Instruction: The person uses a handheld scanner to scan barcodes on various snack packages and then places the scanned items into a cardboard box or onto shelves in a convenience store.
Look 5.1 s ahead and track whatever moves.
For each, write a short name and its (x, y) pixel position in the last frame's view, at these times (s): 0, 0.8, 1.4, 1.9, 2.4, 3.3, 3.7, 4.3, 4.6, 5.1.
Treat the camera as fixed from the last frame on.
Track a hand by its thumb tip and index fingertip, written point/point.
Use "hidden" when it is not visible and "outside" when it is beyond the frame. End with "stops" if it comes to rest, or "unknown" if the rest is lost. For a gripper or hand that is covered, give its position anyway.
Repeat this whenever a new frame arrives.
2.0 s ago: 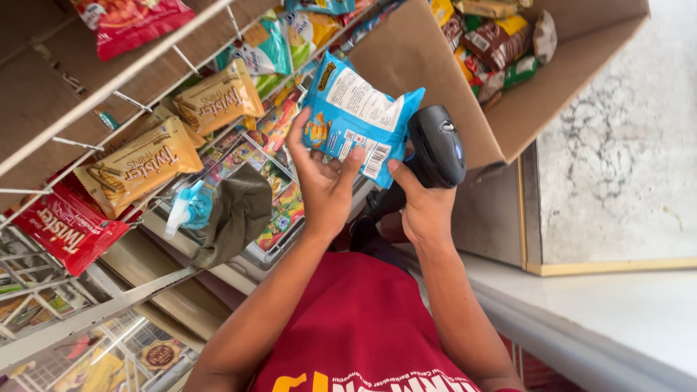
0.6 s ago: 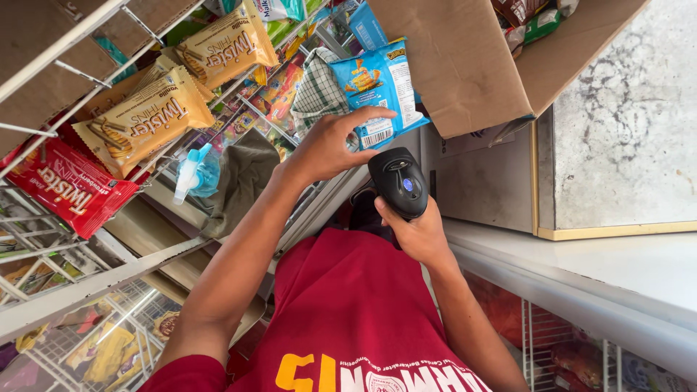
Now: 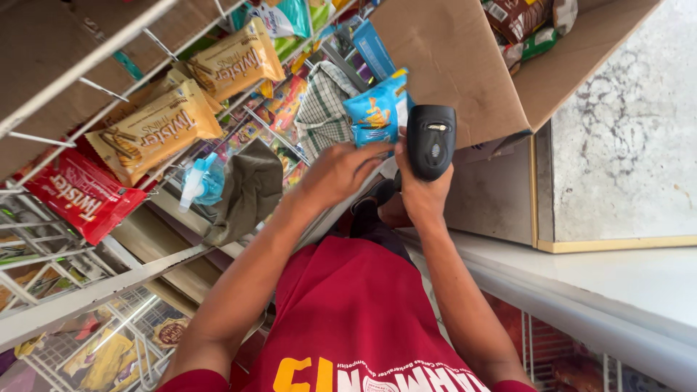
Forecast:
black handheld barcode scanner: (430, 140) (483, 61) outside hidden hidden hidden outside outside outside (470, 35)
blue Crunchy snack bag: (378, 111) (399, 61) outside hidden hidden hidden hidden hidden hidden hidden
left hand: (383, 164)/(390, 151) (373, 105)/(347, 41) outside unknown
right hand: (398, 146)/(407, 131) (424, 85)/(457, 33) outside unknown

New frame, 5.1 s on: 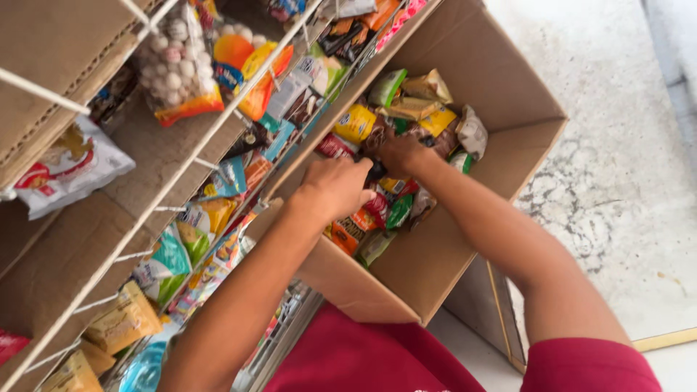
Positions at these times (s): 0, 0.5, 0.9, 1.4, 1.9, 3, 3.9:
black handheld barcode scanner: (376, 170) (380, 156) (448, 182) (353, 357) (310, 389) (298, 391) outside
yellow and brown Gery snack bag: (364, 130) (364, 129) (383, 148) (327, 210) (257, 305) (246, 352) (231, 346)
left hand: (370, 194)/(358, 172) (372, 190)/(359, 162) (381, 184)/(381, 174) (309, 262)/(249, 193) (199, 349)/(210, 310) outside/(185, 360) outside/(200, 378)
right hand: (386, 176)/(365, 152) (387, 181)/(382, 155) (434, 216)/(425, 168) (369, 389)/(327, 312) outside/(293, 383) outside/(284, 384) outside

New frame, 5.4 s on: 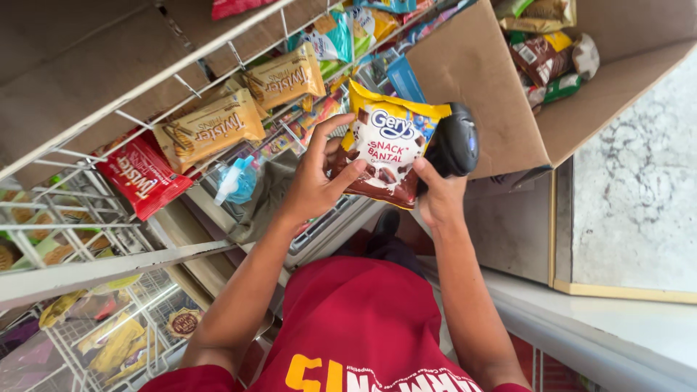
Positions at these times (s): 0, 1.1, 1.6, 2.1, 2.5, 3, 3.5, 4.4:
black handheld barcode scanner: (454, 142) (488, 37) (463, 50) outside outside hidden outside (545, 75)
yellow and brown Gery snack bag: (389, 146) (393, 62) (363, 57) outside hidden hidden hidden hidden
left hand: (363, 165)/(349, 119) (370, 103)/(350, 52) (329, 127)/(301, 85) outside unknown
right hand: (413, 161)/(434, 129) (426, 76)/(453, 39) (403, 86)/(424, 47) (102, 50)/outside outside unknown

